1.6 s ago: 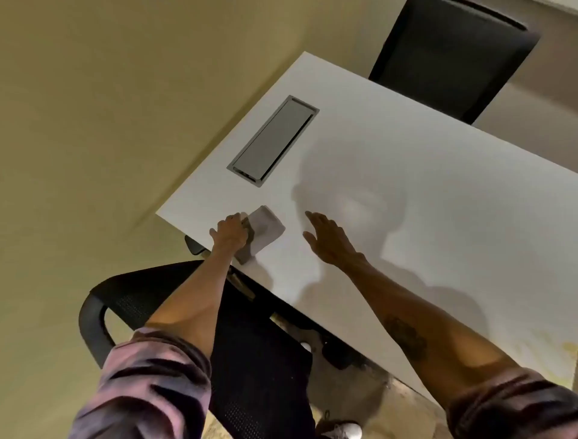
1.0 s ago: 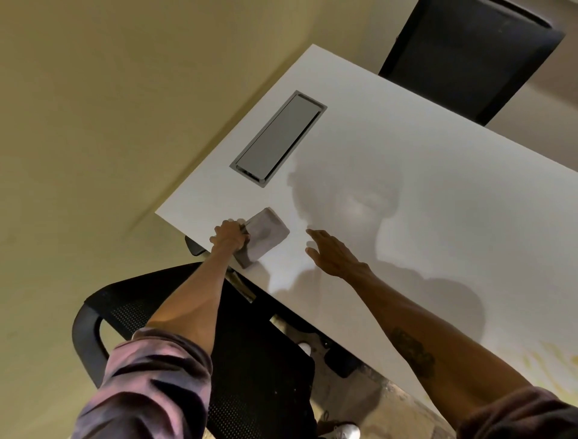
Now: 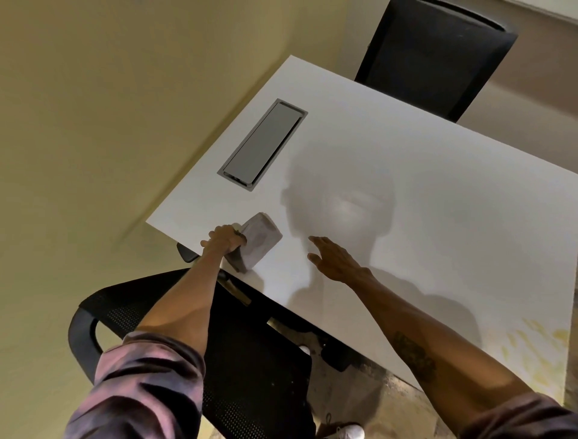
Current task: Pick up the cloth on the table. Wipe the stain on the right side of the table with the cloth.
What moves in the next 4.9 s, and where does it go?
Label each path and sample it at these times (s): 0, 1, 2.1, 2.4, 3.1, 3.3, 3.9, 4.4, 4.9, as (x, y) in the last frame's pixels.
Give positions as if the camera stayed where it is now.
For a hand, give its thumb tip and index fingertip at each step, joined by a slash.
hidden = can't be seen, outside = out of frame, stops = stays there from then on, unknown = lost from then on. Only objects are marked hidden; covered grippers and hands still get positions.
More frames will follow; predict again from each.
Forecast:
folded gray cloth: (254, 242) (418, 266) outside outside outside outside (546, 436) (555, 367) (556, 339)
left hand: (245, 242)/(233, 237) (405, 276)/(409, 267) (468, 337)/(458, 311) (458, 338)/(434, 308) (443, 319)/(434, 299) (454, 322)/(446, 297) (456, 319)/(449, 292) (455, 318)/(447, 292) (452, 316)/(447, 290)
right hand: (311, 254)/(312, 236) (437, 270)/(419, 279) outside outside (554, 436)/outside (542, 431)/outside (548, 411)/outside (567, 348)/outside (564, 324)/outside

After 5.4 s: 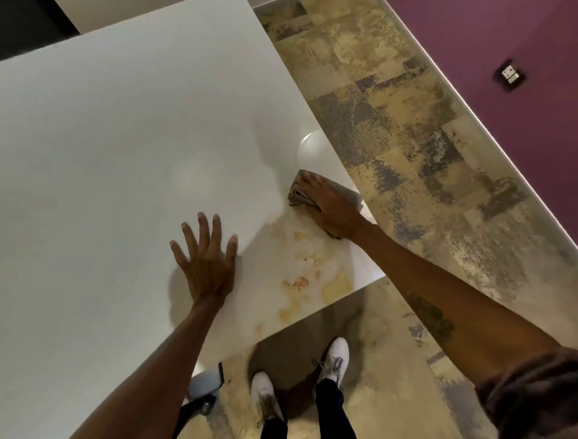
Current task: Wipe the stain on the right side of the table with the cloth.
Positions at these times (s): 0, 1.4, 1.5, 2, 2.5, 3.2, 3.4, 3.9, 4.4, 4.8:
folded gray cloth: (323, 201) (317, 168) (316, 158) (290, 189) (290, 266) (281, 293) (283, 274) (276, 212) (257, 209) (251, 269)
left hand: (230, 239)/(213, 219) (223, 242)/(205, 221) (222, 241)/(205, 221) (219, 242)/(204, 221) (216, 249)/(209, 227) (195, 270)/(186, 246) (197, 270)/(184, 246) (197, 269)/(187, 247) (195, 269)/(185, 246) (191, 271)/(184, 248)
right hand: (304, 200)/(299, 177) (307, 153)/(321, 139) (304, 144)/(314, 128) (263, 191)/(266, 170) (272, 273)/(260, 253) (265, 280)/(280, 261) (266, 258)/(284, 244) (258, 203)/(273, 184) (228, 214)/(234, 189) (232, 279)/(222, 255)

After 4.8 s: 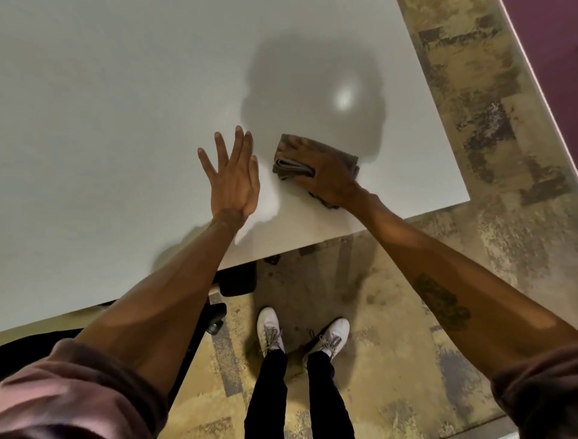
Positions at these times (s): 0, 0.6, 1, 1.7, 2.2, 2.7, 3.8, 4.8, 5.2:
folded gray cloth: (315, 167) (320, 238) (319, 241) (343, 230) (402, 214) (450, 201) (476, 178) (446, 75) (415, 59)
left hand: (252, 158)/(245, 136) (252, 157)/(245, 138) (253, 158)/(249, 140) (250, 160)/(245, 136) (253, 161)/(233, 146) (260, 163)/(239, 149) (260, 162)/(241, 149) (267, 159)/(248, 141) (265, 160)/(247, 141)
right hand: (293, 174)/(286, 146) (303, 256)/(287, 237) (302, 257)/(281, 259) (318, 244)/(303, 239) (382, 225)/(367, 225) (435, 216)/(417, 216) (489, 162)/(482, 157) (454, 62)/(455, 50) (407, 48)/(424, 23)

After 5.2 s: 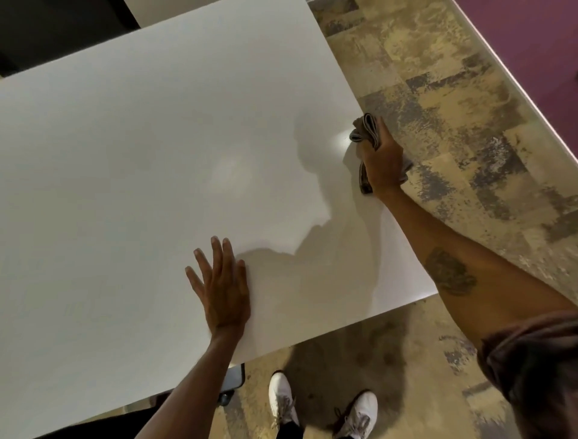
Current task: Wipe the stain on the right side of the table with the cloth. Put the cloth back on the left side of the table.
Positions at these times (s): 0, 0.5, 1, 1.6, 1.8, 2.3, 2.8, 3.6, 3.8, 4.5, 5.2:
folded gray cloth: (375, 152) (330, 157) (275, 202) (268, 289) (280, 319) (351, 261) (363, 169) (334, 277) (311, 320) (404, 331) (260, 384)
left hand: (237, 264)/(221, 244) (233, 264)/(221, 243) (233, 267)/(217, 245) (218, 275)/(204, 253) (219, 275)/(207, 252) (220, 273)/(207, 248) (220, 269)/(208, 250) (220, 272)/(208, 250) (220, 273)/(211, 250) (222, 273)/(213, 251) (223, 272)/(219, 249)
right hand: (364, 145)/(378, 120) (315, 153)/(314, 127) (261, 201)/(246, 181) (251, 305)/(241, 280) (271, 337)/(253, 323) (334, 272)/(325, 249) (355, 169)/(360, 140) (319, 286)/(313, 256) (291, 336)/(290, 303) (412, 325)/(413, 303) (263, 387)/(258, 353)

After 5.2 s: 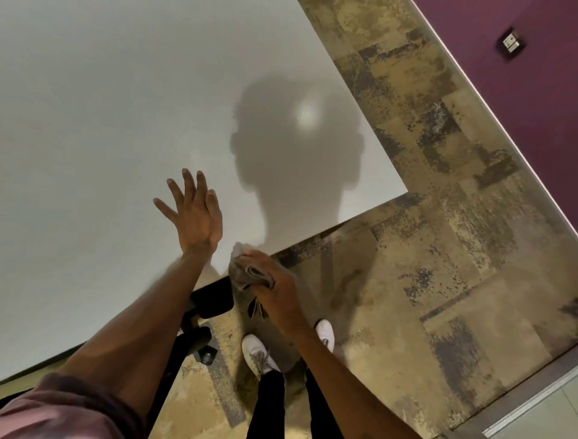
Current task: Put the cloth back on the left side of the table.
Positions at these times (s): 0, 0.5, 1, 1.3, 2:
folded gray cloth: (253, 278) (250, 266) (83, 269) outside outside
left hand: (207, 192)/(200, 175) (189, 197)/(192, 190) outside outside outside
right hand: (256, 282)/(250, 251) (253, 263)/(251, 247) (74, 262)/(92, 256) outside outside

